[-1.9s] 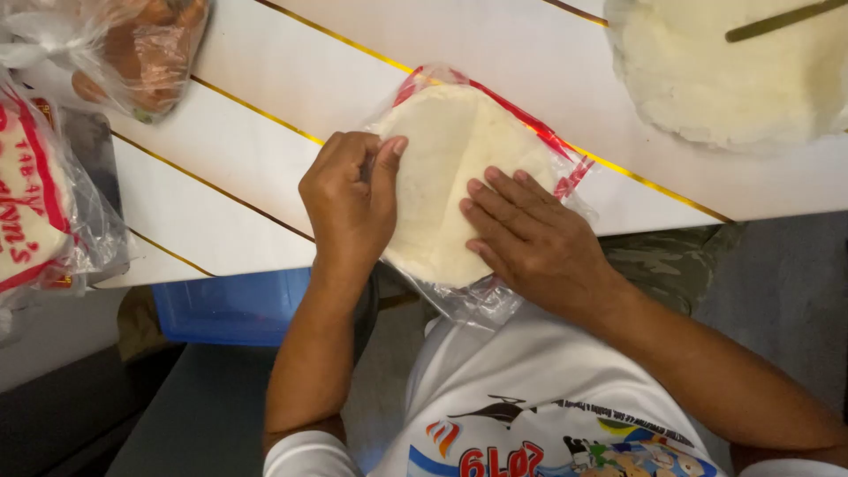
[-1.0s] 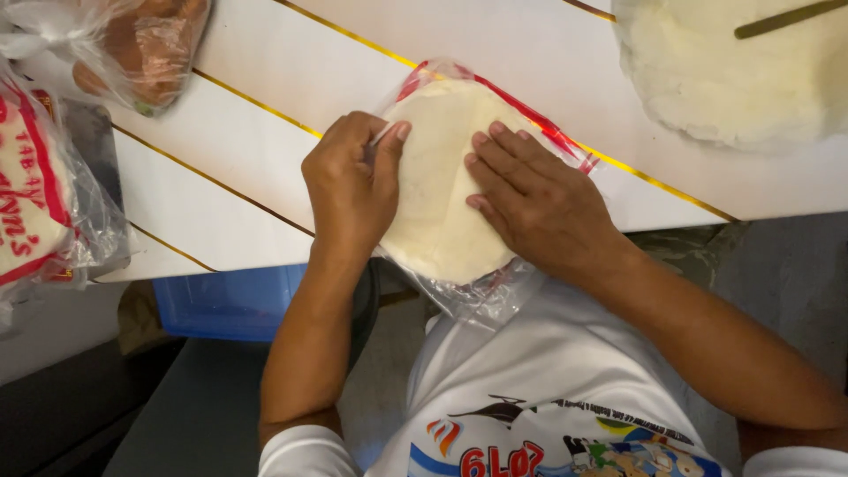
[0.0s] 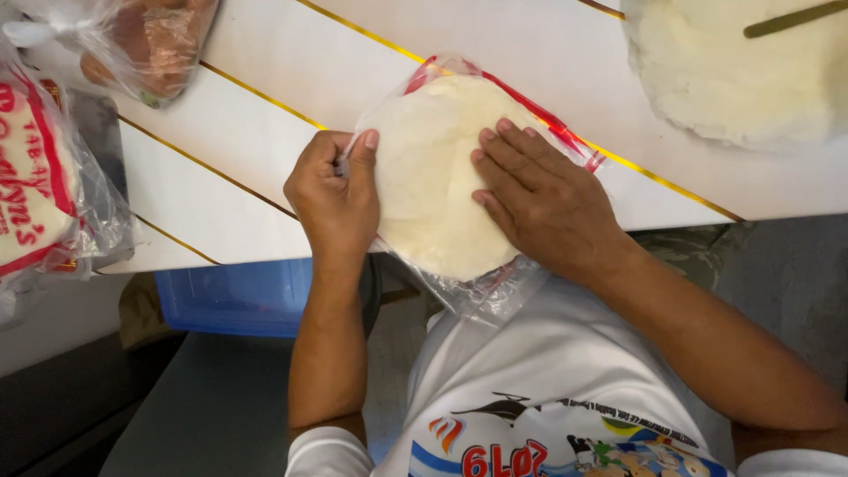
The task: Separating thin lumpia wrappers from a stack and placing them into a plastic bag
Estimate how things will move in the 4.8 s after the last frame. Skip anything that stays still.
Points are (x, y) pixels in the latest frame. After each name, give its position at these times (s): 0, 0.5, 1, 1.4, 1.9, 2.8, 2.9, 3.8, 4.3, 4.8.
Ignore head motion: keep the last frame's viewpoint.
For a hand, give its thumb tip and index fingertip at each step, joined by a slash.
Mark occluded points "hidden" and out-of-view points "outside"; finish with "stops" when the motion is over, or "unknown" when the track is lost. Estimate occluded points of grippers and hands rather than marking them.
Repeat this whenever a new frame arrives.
thin translucent lumpia wrapper: (403, 159) (399, 161) (408, 163) (402, 162) (398, 161) (395, 153) (393, 151) (362, 165) (345, 160) (335, 150)
left hand: (366, 132)/(361, 159) (372, 154)/(359, 148) (362, 142)/(359, 143) (360, 132)/(356, 138) (360, 119)/(355, 132) (375, 103)/(358, 120) (367, 101)/(356, 117) (309, 130)/(304, 146) (290, 127)/(290, 147) (279, 112)/(275, 129)
right hand: (477, 190)/(476, 153) (473, 198)/(472, 162) (459, 237)/(453, 214) (460, 238)/(455, 216) (460, 237)/(455, 214) (445, 204)/(452, 162) stops

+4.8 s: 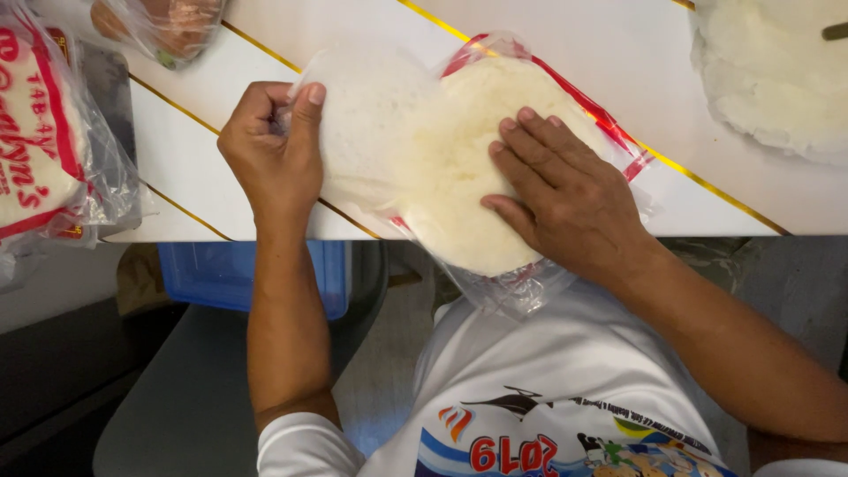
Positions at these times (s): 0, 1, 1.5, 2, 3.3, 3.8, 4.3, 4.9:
thin translucent lumpia wrapper: (368, 130) (347, 112) (335, 103) (304, 87) (557, 97) outside outside outside
left hand: (312, 85)/(305, 102) (290, 63)/(283, 76) (273, 59)/(262, 75) (241, 46)/(226, 66) (467, 73)/(442, 65) outside unknown
right hand: (481, 196)/(495, 148) (481, 196)/(495, 148) (480, 196)/(495, 148) (481, 196)/(492, 149) (602, 153)/(586, 132) outside outside outside

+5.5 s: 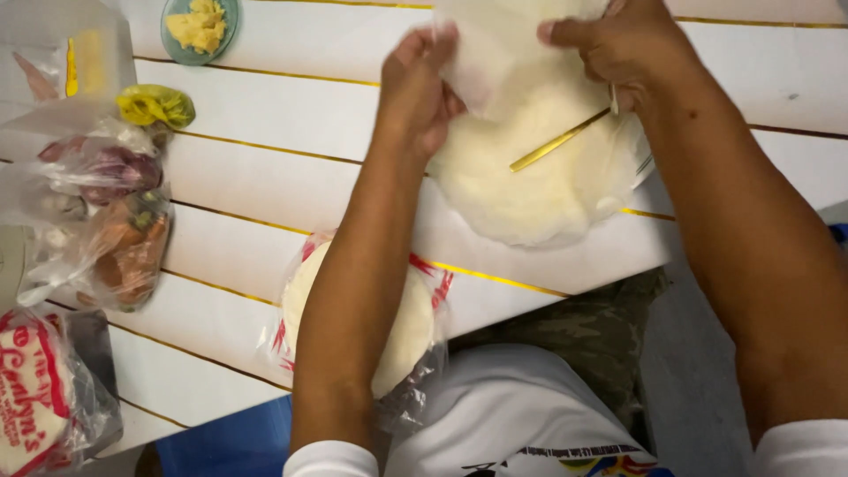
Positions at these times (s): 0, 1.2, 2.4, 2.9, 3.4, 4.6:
thin translucent lumpia wrapper: (510, 46) (496, 82) (482, 98) (482, 98) hidden hidden
thin translucent lumpia wrapper: (404, 325) (404, 325) (404, 325) (404, 325) (404, 325) (356, 301)
silver metal spoon: (613, 95) (559, 26) (559, 8) (501, 64) hidden hidden
left hand: (450, 27)/(449, 37) (432, 76)/(413, 68) (427, 78)/(407, 65) unknown
right hand: (538, 28)/(601, 28) (520, 86)/(546, 24) (544, 44)/(564, 15) (568, 89)/(564, 71) (435, 300)/(425, 269) (372, 396)/(372, 359)

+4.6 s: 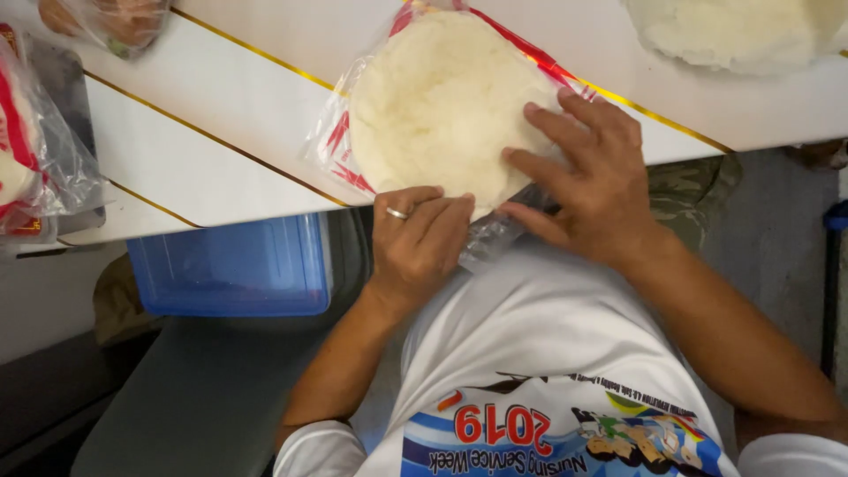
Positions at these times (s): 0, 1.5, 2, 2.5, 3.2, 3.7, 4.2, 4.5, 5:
thin translucent lumpia wrapper: (450, 113) (453, 122) (451, 119) (447, 128) (465, 115) (442, 117) (442, 115) (438, 113) (448, 95)
left hand: (468, 205)/(470, 201) (410, 154)/(398, 116) (396, 146)/(387, 118) (415, 166)/(412, 145) (408, 173)/(412, 173) (413, 185)/(378, 152) (351, 159)/(312, 134) (378, 189)/(377, 187) (387, 193)/(385, 193)
right hand: (495, 206)/(511, 157) (502, 110)/(501, 108) (506, 111)/(504, 101) (484, 145)/(467, 153) (522, 126)/(553, 75) (477, 143)/(478, 139) (469, 142)/(488, 120) (430, 161)/(445, 140) (449, 100)/(476, 96)

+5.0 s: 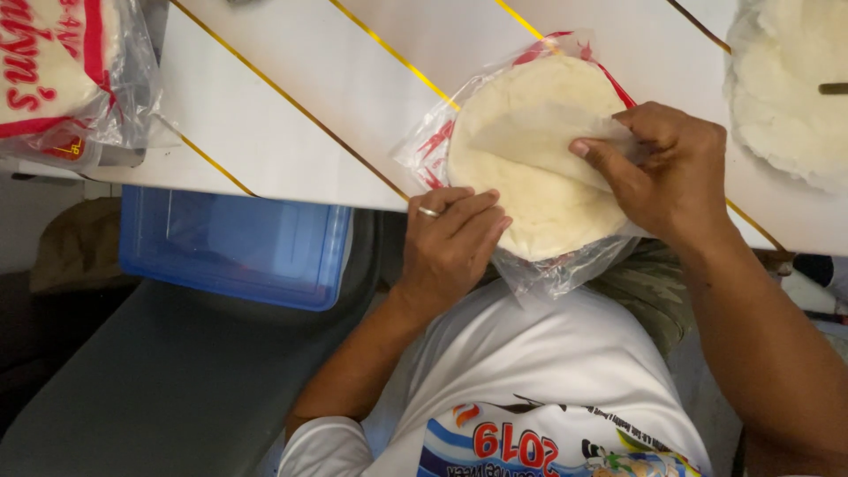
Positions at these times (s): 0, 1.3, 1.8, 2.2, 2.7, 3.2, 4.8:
thin translucent lumpia wrapper: (546, 133) (554, 119) (572, 111) (587, 109) (599, 107) (611, 98) (629, 72)
left hand: (505, 214)/(502, 214) (519, 209)/(509, 188) (518, 207)/(509, 190) (519, 208)/(510, 189) (523, 199)/(509, 166) (525, 183)/(512, 144) (523, 177)/(556, 164)
right hand: (577, 141)/(603, 145) (576, 105)/(631, 129) (607, 86)/(663, 123) (625, 77)/(668, 114) (640, 74)/(679, 118) (656, 67)/(705, 118) (672, 18)/outside

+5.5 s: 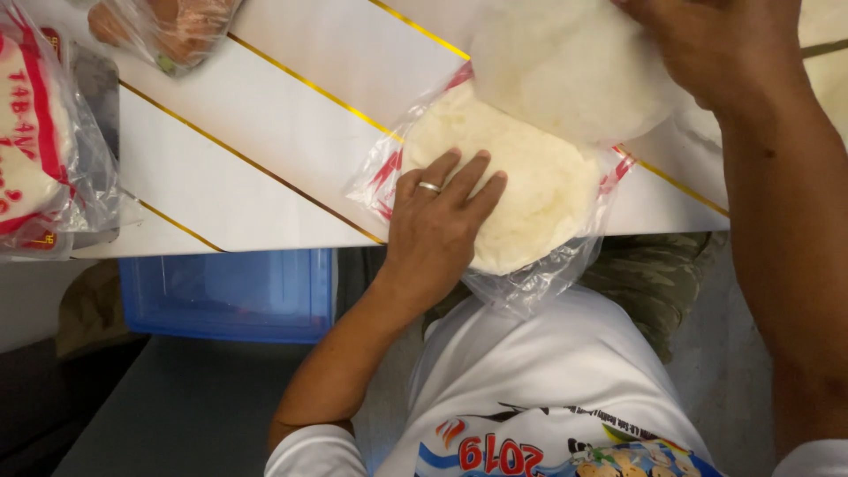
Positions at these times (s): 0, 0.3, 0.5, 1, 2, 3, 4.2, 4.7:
thin translucent lumpia wrapper: (572, 64) (581, 62) (589, 61) (608, 58) (660, 67) (691, 75) (671, 40) (692, 7)

